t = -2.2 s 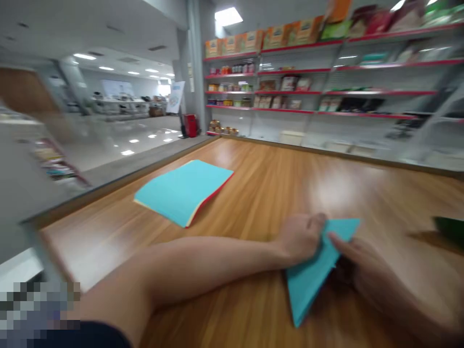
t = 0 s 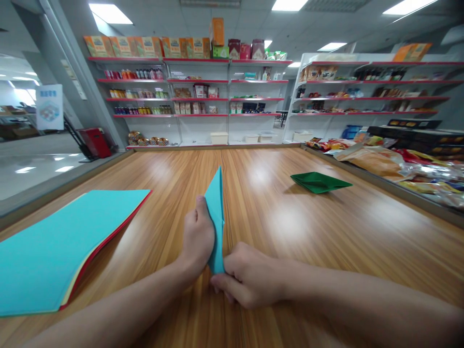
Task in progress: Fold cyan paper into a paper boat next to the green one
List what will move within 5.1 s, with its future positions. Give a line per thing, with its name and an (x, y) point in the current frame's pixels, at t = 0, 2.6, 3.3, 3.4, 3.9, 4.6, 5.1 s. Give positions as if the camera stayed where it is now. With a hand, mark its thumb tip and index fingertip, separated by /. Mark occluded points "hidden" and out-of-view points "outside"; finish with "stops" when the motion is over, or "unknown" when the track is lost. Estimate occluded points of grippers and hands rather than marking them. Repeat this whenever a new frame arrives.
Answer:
cyan paper boat: (217, 224) (221, 217) (221, 260) (222, 266) (217, 267) stops
left hand: (208, 197)/(209, 223) (213, 196)/(211, 222) (230, 202)/(220, 228) (235, 205)/(225, 234) (240, 213)/(242, 240) (239, 215)/(238, 232) (238, 214)/(236, 232)
right hand: (217, 285)/(226, 300) (215, 280)/(223, 284) (221, 249)/(236, 275) (222, 261)/(237, 286) (239, 210)/(246, 234) (245, 204)/(254, 227) (242, 212)/(253, 232)

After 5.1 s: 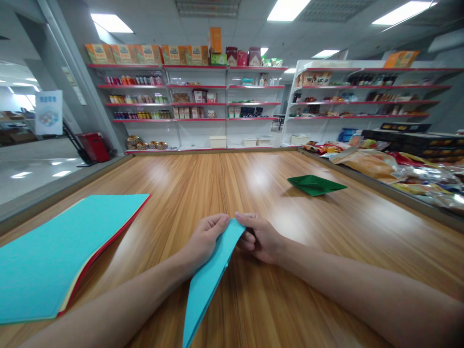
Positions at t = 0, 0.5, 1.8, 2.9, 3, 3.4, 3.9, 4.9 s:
cyan paper boat: (212, 268) (222, 266) (222, 268) (225, 244) (222, 236) (223, 237) (216, 229) (224, 255)
left hand: (234, 217)/(232, 234) (237, 218)/(239, 235) (229, 210)/(225, 239) (218, 204)/(214, 235) (214, 201)/(210, 232) (217, 201)/(211, 231) (211, 198)/(206, 227) (222, 212)/(217, 236)
right hand: (237, 214)/(248, 233) (238, 210)/(250, 233) (222, 251)/(234, 290) (216, 247)/(229, 278) (211, 258)/(228, 290) (210, 280)/(227, 302) (209, 287)/(225, 313) (222, 231)/(233, 261)

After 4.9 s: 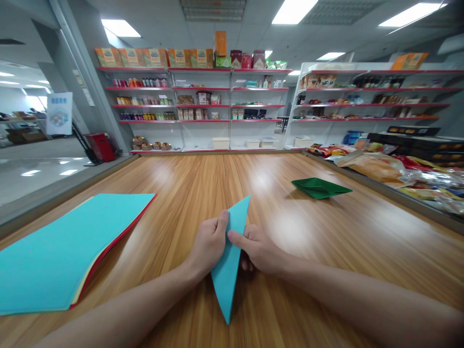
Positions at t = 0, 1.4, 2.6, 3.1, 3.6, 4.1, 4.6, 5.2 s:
cyan paper boat: (230, 255) (220, 271) (239, 234) (234, 232) (238, 235) (217, 223) (229, 222) (237, 230)
left hand: (228, 213)/(223, 236) (233, 218)/(225, 239) (249, 231)/(241, 210) (237, 225)/(237, 225) (237, 225)/(239, 233) (210, 209)/(230, 214) (224, 206)/(230, 207) (227, 208)/(234, 222)
right hand: (228, 232)/(239, 261) (248, 205)/(260, 229) (244, 218)/(248, 232) (244, 215)/(254, 230) (245, 214)/(249, 233) (247, 213)/(238, 217) (245, 213)/(242, 213) (237, 222)/(244, 235)

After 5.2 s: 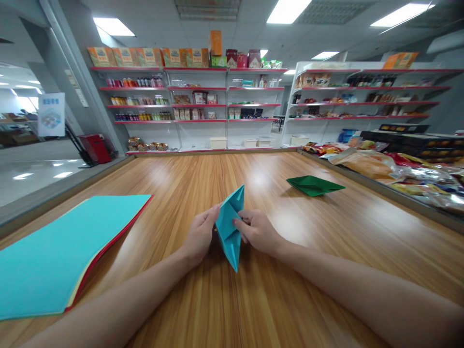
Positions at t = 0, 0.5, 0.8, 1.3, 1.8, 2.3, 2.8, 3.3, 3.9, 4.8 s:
cyan paper boat: (231, 227) (226, 224) (221, 221) (220, 218) (221, 217) (227, 224) (228, 227) (226, 224) (230, 226) (242, 233)
green paper boat: (315, 186) (315, 186) (310, 186) (305, 186) (246, 216) (248, 226) (248, 226) (249, 226) (250, 226) (253, 237)
left hand: (220, 206)/(228, 219) (218, 205)/(231, 211) (213, 203)/(228, 210) (211, 203)/(226, 208) (213, 203)/(226, 208) (225, 210)/(229, 207) (225, 212)/(226, 203) (224, 212)/(222, 201) (229, 216)/(233, 202) (245, 236)/(243, 211)
right hand: (231, 219)/(238, 232) (249, 197)/(250, 206) unknown

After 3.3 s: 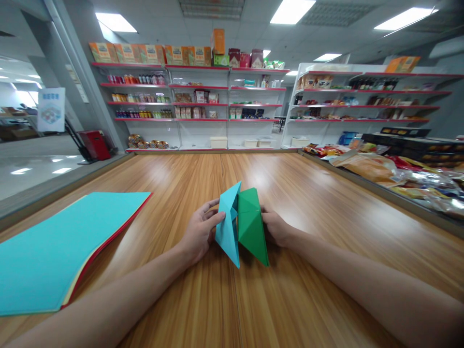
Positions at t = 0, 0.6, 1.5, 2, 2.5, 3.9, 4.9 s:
cyan paper boat: (228, 224) (232, 226) (245, 234) (216, 206) hidden hidden hidden
green paper boat: (252, 227) (253, 227) (256, 239) (230, 220) (234, 230) (197, 214) (201, 212)
left hand: (226, 212)/(224, 201) (232, 215)/(235, 202) (248, 237)/(246, 211) (226, 210)/(229, 212) (233, 219)/(229, 230) (204, 198)/(214, 203) (209, 200)/(214, 204)

